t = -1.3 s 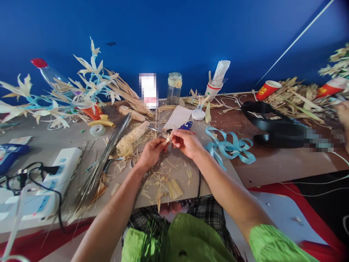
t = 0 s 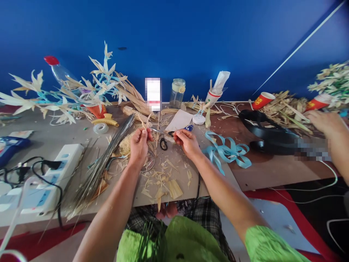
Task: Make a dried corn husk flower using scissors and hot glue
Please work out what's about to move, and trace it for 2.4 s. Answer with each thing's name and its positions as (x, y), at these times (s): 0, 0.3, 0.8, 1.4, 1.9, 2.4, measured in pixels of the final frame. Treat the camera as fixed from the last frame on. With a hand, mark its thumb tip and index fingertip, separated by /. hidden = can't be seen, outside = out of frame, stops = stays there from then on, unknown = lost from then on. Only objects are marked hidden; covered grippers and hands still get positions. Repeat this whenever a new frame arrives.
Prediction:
right hand: (176, 133)/(174, 136) (178, 132)/(177, 130) (174, 123)/(174, 127) (242, 34)/(209, 60) outside/(183, 34) (214, 181)/(200, 151)

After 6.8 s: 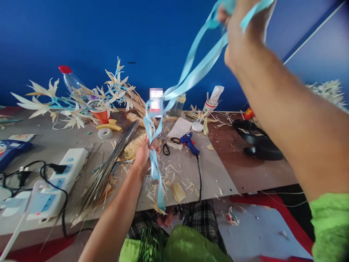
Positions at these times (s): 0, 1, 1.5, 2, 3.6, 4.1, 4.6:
small corn husk flower: (149, 140) (148, 133) (155, 139) hidden (159, 133) (158, 132) (163, 133)
light blue ribbon: (177, 89) (172, 105) (158, 120) (144, 133) (125, 86) stops
left hand: (154, 137)/(153, 141) (153, 136)/(153, 140) (155, 138)/(155, 140) (152, 140)/(150, 142) (162, 139)/(163, 144) (162, 138)/(162, 141) (165, 140)/(165, 144)
right hand: outside (184, 67)/(177, 68) unknown

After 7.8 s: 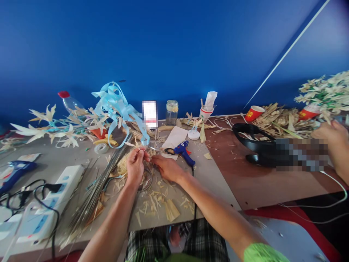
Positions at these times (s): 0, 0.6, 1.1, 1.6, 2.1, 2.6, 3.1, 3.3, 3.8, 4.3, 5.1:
small corn husk flower: (139, 144) (135, 144) (138, 143) (129, 144) (145, 146) (144, 146) (145, 147) (145, 147) (151, 149) (158, 150) (156, 146)
left hand: (143, 151)/(145, 150) (140, 150)/(142, 150) (142, 151)/(144, 151) (139, 150)/(142, 151) (148, 155)/(150, 157) (147, 154)/(149, 159) (147, 154)/(149, 158) (147, 154)/(149, 159) (152, 155)/(153, 159) (154, 156)/(156, 156) (156, 155)/(157, 155)
right hand: (159, 166)/(149, 164) (157, 164)/(152, 163) (159, 158)/(163, 164) (162, 155)/(165, 162) (162, 155)/(163, 159) (152, 170)/(153, 167) (157, 169)/(156, 169) (155, 172)/(156, 169) (162, 163)/(160, 163) (162, 159)/(159, 154) (165, 153)/(165, 155)

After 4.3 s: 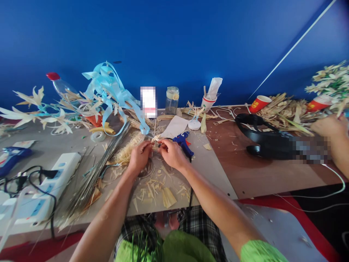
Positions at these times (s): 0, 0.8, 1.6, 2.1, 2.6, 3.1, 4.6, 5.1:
small corn husk flower: (156, 139) (154, 134) (156, 141) (157, 142) (157, 140) (158, 139) (163, 142) (139, 132)
left hand: (151, 145)/(154, 145) (153, 144)/(155, 144) (156, 147)/(156, 149) (157, 147)/(155, 150) (158, 147)/(157, 149) (161, 148)/(159, 149) (161, 148)/(162, 152) (141, 138)/(144, 142)
right hand: (160, 148)/(157, 143) (163, 142)/(162, 143) (163, 142)/(162, 144) (173, 135)/(173, 138) (162, 142)/(164, 146) (167, 138)/(170, 144) (163, 143)/(165, 148) (156, 127)/(159, 131)

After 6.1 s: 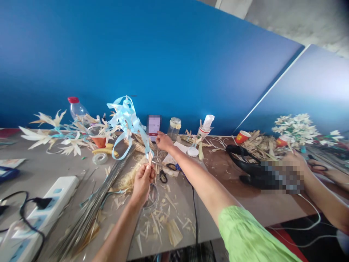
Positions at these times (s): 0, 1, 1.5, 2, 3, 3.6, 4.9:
small corn husk flower: (150, 157) (162, 164) (167, 166) (168, 168) (169, 166) stops
left hand: (152, 164)/(154, 168) (159, 169)/(159, 172) (162, 171)/(162, 172) (165, 173)/(164, 172) (165, 172)/(163, 171) (165, 172)/(164, 172) (167, 172)/(166, 172)
right hand: (158, 140)/(157, 141) (172, 162)/(173, 165) (172, 163)/(173, 169) (172, 165)/(171, 170) unknown

